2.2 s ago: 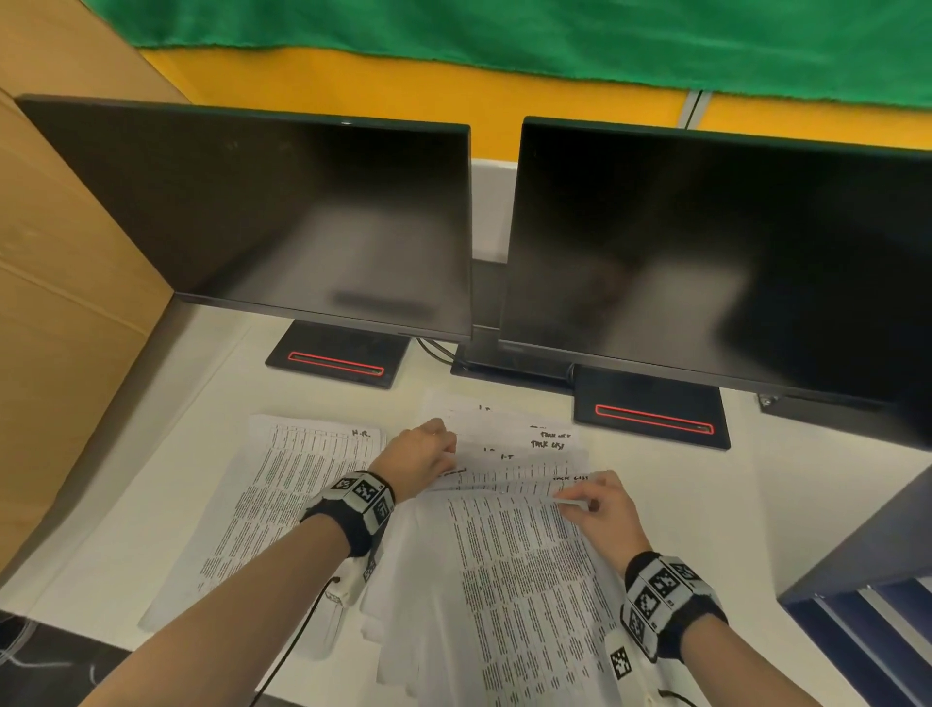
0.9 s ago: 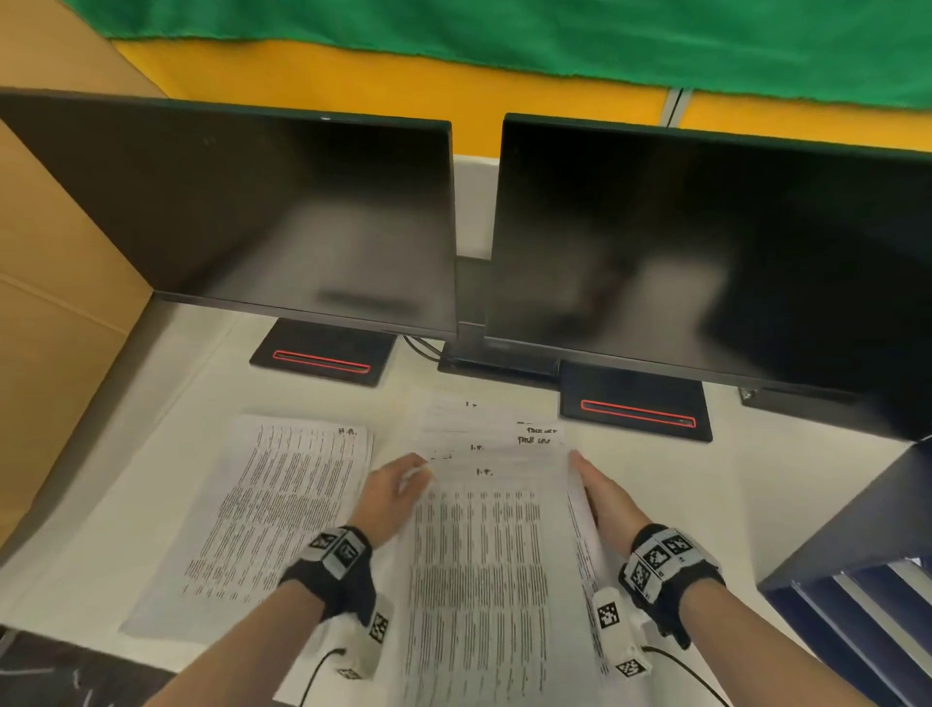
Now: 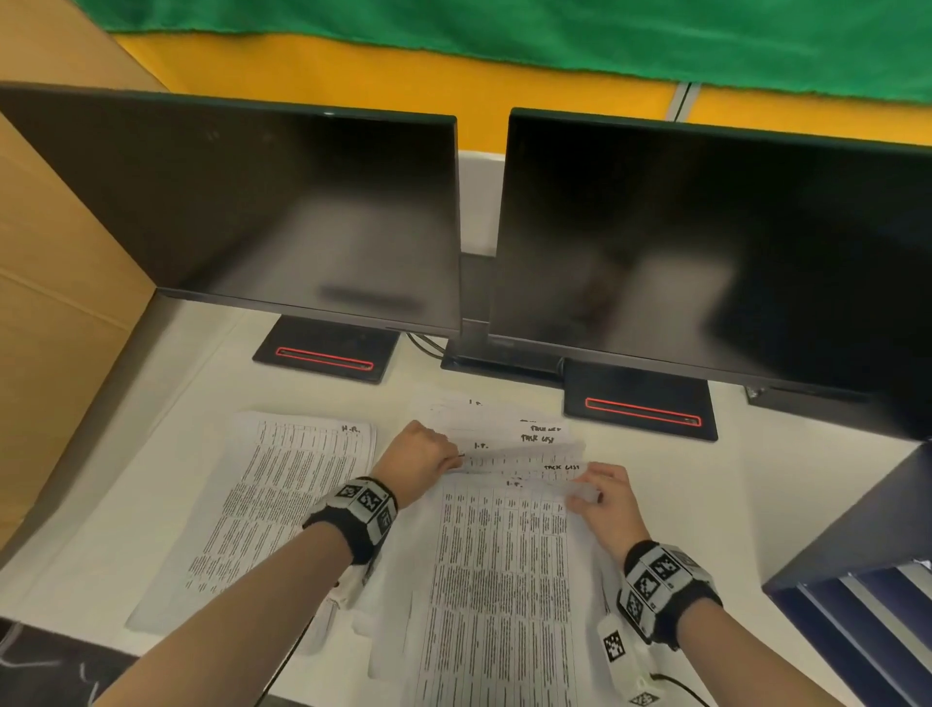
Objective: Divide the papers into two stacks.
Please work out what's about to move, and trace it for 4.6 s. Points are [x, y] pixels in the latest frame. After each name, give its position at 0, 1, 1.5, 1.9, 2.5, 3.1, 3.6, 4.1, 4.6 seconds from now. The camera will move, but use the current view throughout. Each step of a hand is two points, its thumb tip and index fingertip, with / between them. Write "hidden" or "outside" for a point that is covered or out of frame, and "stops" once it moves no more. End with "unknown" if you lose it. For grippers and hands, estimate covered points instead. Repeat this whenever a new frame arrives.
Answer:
printed sheet marked I.T.: hidden hidden hidden [491, 455] [492, 454] [426, 327] [509, 561] [521, 570] [519, 570]
left hand: [455, 462]/[445, 466] [452, 460]/[456, 464] [449, 464]/[449, 449] [446, 475]/[454, 480] [446, 449]/[454, 434] [320, 251]/[332, 254] [457, 463]/[457, 468] [436, 436]/[447, 422] [434, 474]/[438, 467]
right hand: [568, 500]/[566, 487] [570, 501]/[564, 493] [564, 505]/[554, 499] [569, 500]/[561, 493] [570, 505]/[561, 497] [568, 497]/[561, 481] [565, 463]/[549, 473] [565, 507]/[556, 498] [565, 505]/[556, 495]

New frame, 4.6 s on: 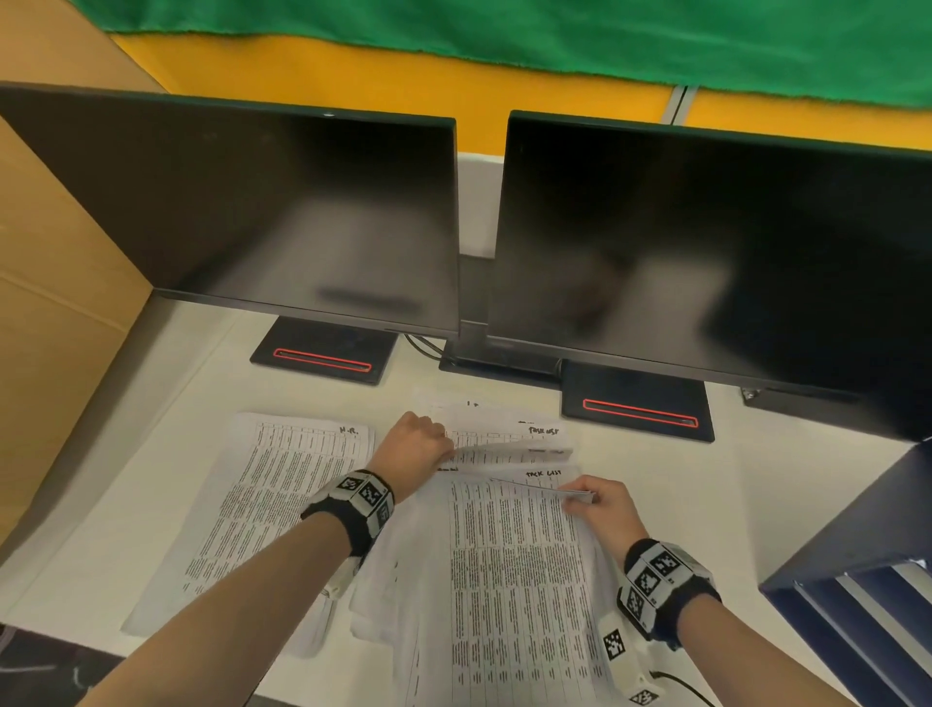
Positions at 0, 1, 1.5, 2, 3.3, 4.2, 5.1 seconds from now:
printed sheet marked I.T.: hidden hidden hidden [497, 438] [455, 337] [499, 564] [492, 575]
left hand: [433, 476]/[436, 469] [448, 449]/[452, 451] [432, 423]/[439, 422] [454, 439]/[455, 444] [382, 268]/[392, 262] [445, 439]/[439, 434] [454, 442]/[449, 430]

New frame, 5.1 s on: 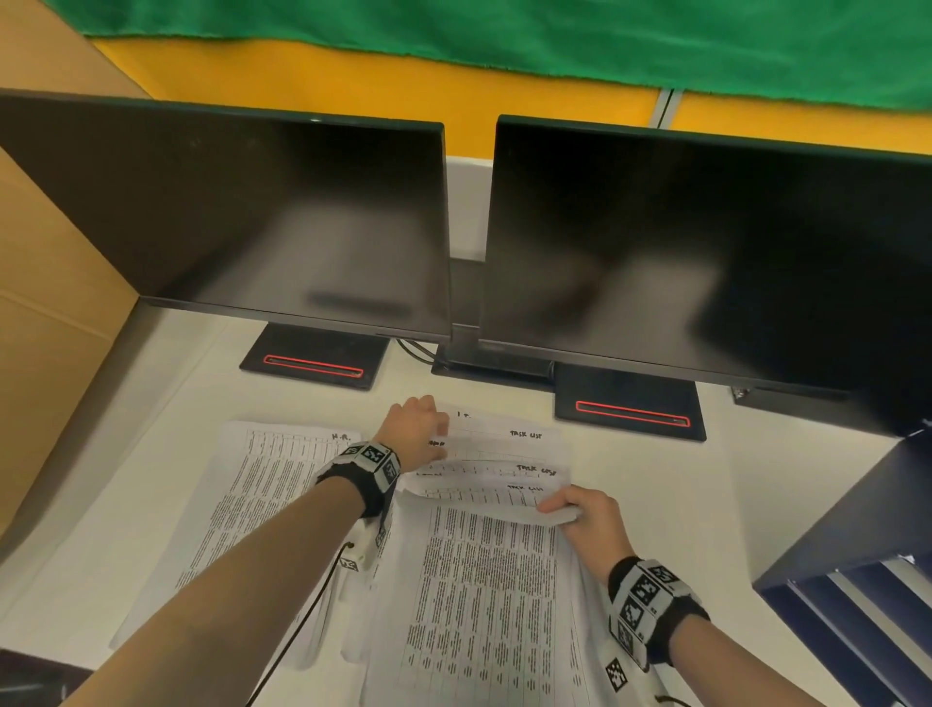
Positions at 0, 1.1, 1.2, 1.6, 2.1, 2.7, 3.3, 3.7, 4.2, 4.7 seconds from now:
printed sheet marked I.T.: [488, 580] [494, 571] [493, 570] [498, 563] [496, 569] [498, 565] hidden hidden hidden hidden
printed sheet marked I.T.: hidden hidden hidden [492, 435] [481, 432] [389, 272] [470, 581] stops
left hand: [447, 446]/[442, 434] [442, 425]/[443, 407] [445, 432]/[447, 410] [452, 449]/[458, 457] [428, 424]/[421, 419] [253, 192]/[266, 194] [444, 470]/[447, 469] [414, 445]/[424, 442] [412, 436]/[410, 433] [430, 479]/[445, 472]
right hand: [555, 518]/[537, 512] [553, 505]/[544, 497] [554, 504]/[544, 495] [559, 500]/[557, 480] [554, 505]/[545, 494] [552, 494]/[545, 486] [564, 464]/[536, 477] [564, 514]/[550, 510] [558, 511]/[548, 511] [556, 515]/[549, 512]

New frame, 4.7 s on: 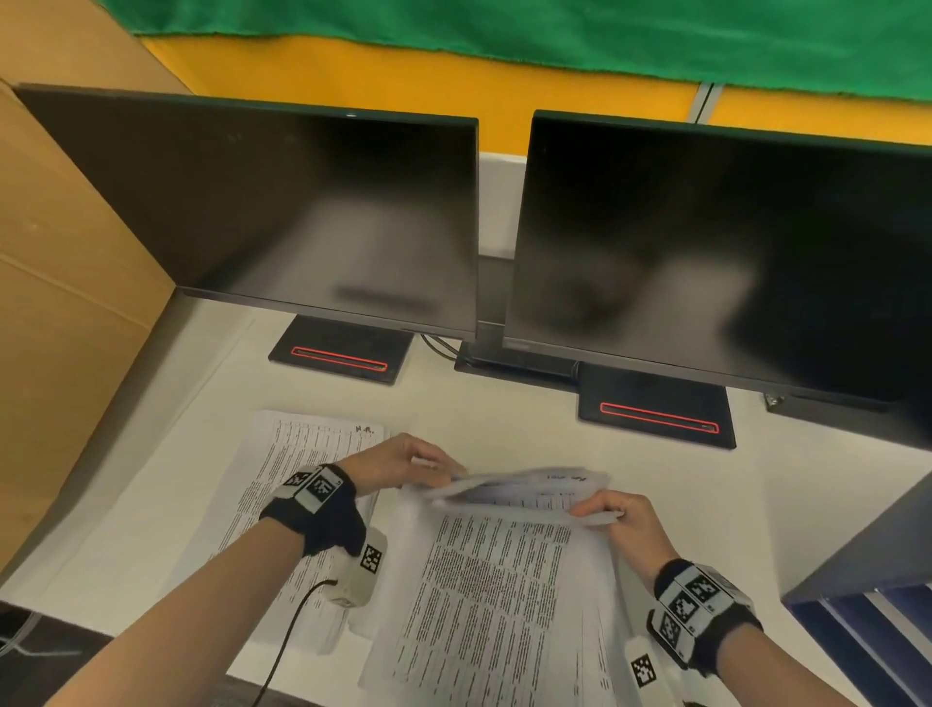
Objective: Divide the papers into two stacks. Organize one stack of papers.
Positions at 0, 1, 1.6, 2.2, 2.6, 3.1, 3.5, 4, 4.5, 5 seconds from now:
loose pile of printed papers: [492, 583] [515, 553] stops
paper bundle marked I.T.: hidden [520, 342] [517, 357] [528, 358] [521, 357] [522, 358] [510, 341] [497, 354] [522, 311] [518, 351]
left hand: [452, 475]/[467, 468] [455, 340]/[450, 331] [461, 378]/[453, 359] [469, 366]/[466, 352] [470, 370]/[465, 356] [470, 372]/[464, 358] [462, 359]/[454, 338] [448, 336]/[453, 328] [465, 342]/[458, 314] [462, 337]/[454, 323]
right hand: [577, 517]/[571, 513] [574, 328]/[578, 320] [575, 390]/[578, 368] [575, 357]/[599, 330] [591, 323]/[595, 280] [586, 325]/[601, 271] [561, 320]/[610, 260] [568, 408]/[611, 314] [582, 337]/[573, 317] [576, 315]/[569, 314]

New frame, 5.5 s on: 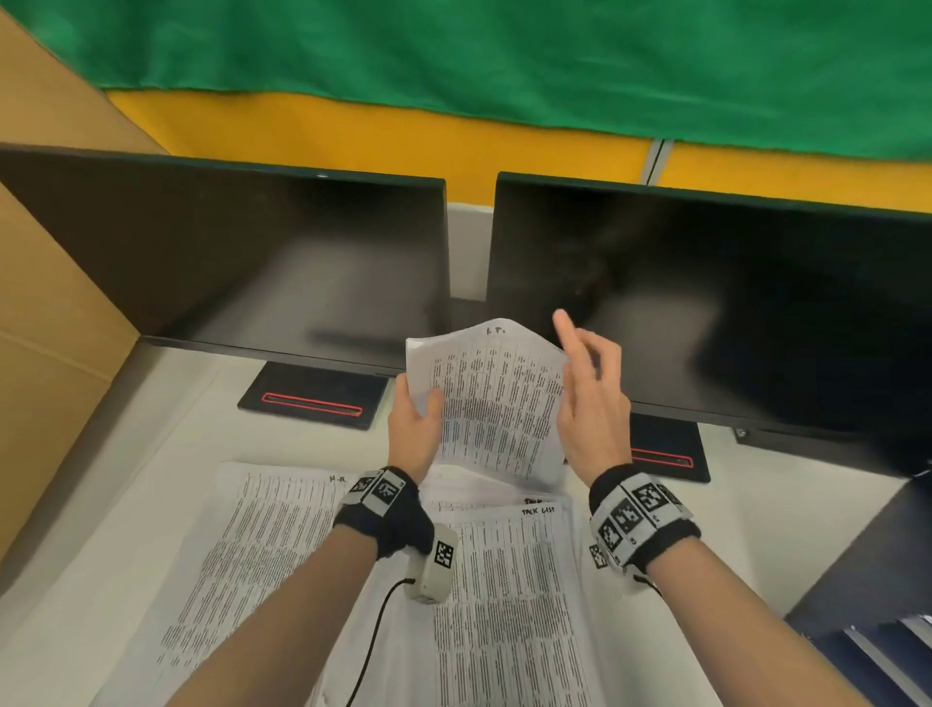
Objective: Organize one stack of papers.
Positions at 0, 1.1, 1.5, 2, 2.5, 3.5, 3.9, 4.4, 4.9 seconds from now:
loose pile of printed papers: [495, 612] [495, 612] [495, 612] [495, 612] [495, 612] [496, 639] [493, 652] stops
paper bundle marked I.T.: [492, 404] [347, 526] [350, 459] [337, 442] [340, 422] [336, 429] stops
left hand: [437, 388]/[430, 373] [284, 515]/[283, 501] [288, 545]/[296, 520] [257, 513]/[263, 503] [280, 460]/[267, 456] [468, 542]/[473, 534] [440, 494]/[439, 504] [426, 512]/[427, 511] [429, 513]/[427, 513]
right hand: [560, 373]/[563, 315] [418, 574]/[408, 551] [415, 506]/[404, 491] [512, 520]/[503, 523] [583, 548]/[570, 531] [560, 550]/[565, 511] [551, 564]/[549, 571] [550, 561]/[545, 563] [549, 573]/[541, 577]

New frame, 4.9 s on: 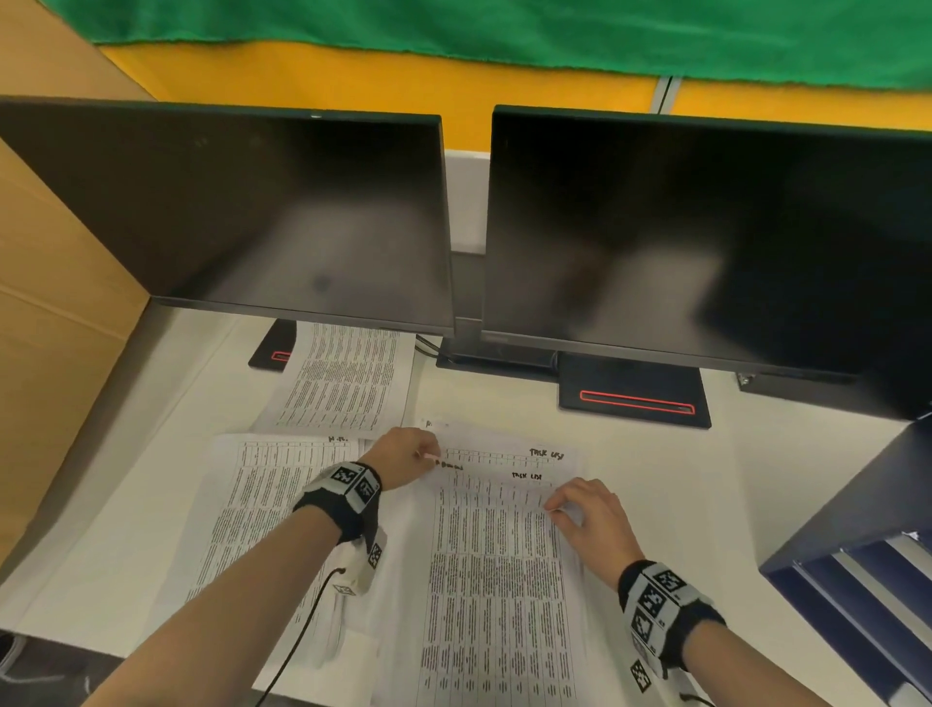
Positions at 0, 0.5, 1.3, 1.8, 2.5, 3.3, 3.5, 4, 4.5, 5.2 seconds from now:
loose pile of printed papers: [491, 571] [497, 564] [485, 593] [480, 560] [480, 561] [483, 553] [481, 557] [483, 557] [485, 566] [483, 551]
printed task list sheet: hidden [493, 467] [410, 412] [484, 568] [482, 574] [486, 569] [485, 573] [484, 573] [491, 569] hidden
printed task list sheet: hidden hidden hidden hidden hidden hidden hidden [497, 452] [391, 366] [496, 546]
left hand: [436, 459]/[435, 459] [449, 463]/[444, 449] [313, 314]/[320, 315] [445, 457]/[446, 461] [443, 458]/[443, 438] [443, 456]/[443, 460] [447, 453]/[444, 457] [432, 428]/[433, 431] [266, 293]/[276, 292] [423, 452]/[428, 453]
right hand: [551, 511]/[544, 514] [551, 506]/[547, 504] [556, 489]/[544, 489] [539, 500]/[545, 494] [551, 514]/[535, 510] [553, 499]/[546, 498] [552, 499]/[544, 496] [550, 500]/[544, 494] [554, 495]/[554, 482] [563, 457]/[541, 476]

